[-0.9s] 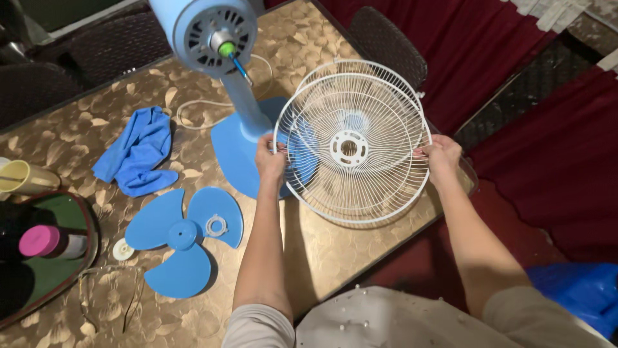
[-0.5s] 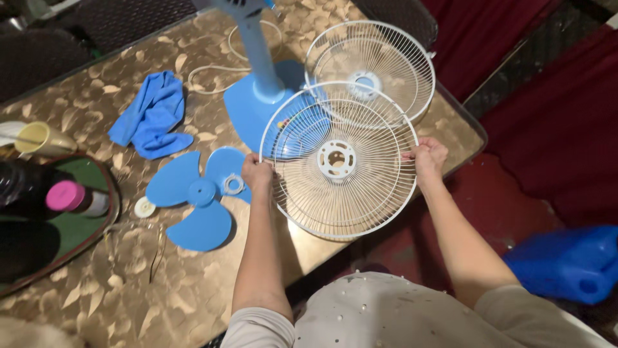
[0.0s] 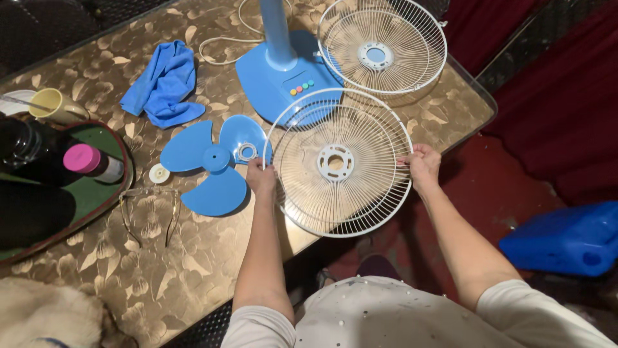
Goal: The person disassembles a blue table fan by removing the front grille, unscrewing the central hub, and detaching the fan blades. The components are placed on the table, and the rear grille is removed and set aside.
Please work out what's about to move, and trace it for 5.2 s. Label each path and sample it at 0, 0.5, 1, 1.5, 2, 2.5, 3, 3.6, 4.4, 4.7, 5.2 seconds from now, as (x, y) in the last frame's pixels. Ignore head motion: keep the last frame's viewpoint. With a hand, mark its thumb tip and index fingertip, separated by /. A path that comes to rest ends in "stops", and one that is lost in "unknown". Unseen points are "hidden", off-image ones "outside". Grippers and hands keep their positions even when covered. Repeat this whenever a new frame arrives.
white wire rear fan grille with open hub: (335, 163) (339, 157) (342, 160) (346, 164) (350, 163) (347, 160) (350, 162) (344, 125) outside outside outside
left hand: (270, 167)/(264, 162) (276, 167)/(269, 154) (286, 181)/(261, 164) (332, 203)/(327, 184) (348, 207)/(333, 176) (350, 213)/(334, 180) (292, 191)/(271, 182) (272, 160)/(265, 160) outside outside outside
right hand: (410, 155)/(408, 149) (406, 157)/(407, 143) (406, 160)/(418, 145) (384, 181)/(381, 168) (369, 189)/(366, 166) (367, 203)/(361, 171) (412, 154)/(421, 146) (421, 139)/(419, 132) outside outside outside

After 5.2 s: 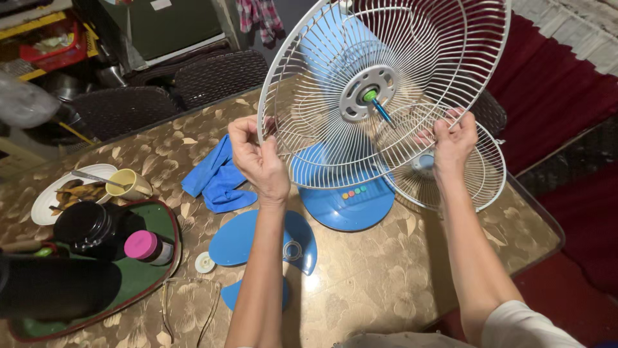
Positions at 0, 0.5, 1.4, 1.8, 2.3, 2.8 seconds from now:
white wire rear fan grille with open hub: (370, 93) (370, 87) (354, 110) (343, 116) (345, 96) (349, 96)
white plastic locking ring nut: (292, 250) (292, 250) (292, 250) (292, 250) (308, 236) (327, 219)
left hand: (271, 139)/(259, 129) (275, 134)/(269, 120) (276, 135)/(275, 102) (268, 135)/(267, 102) (267, 132)/(266, 95) (269, 130)/(267, 95)
right hand: (439, 120)/(447, 113) (428, 108)/(438, 102) (390, 180)/(388, 175) (301, 246)/(293, 242) (282, 271)/(274, 256) (319, 230)/(318, 215)

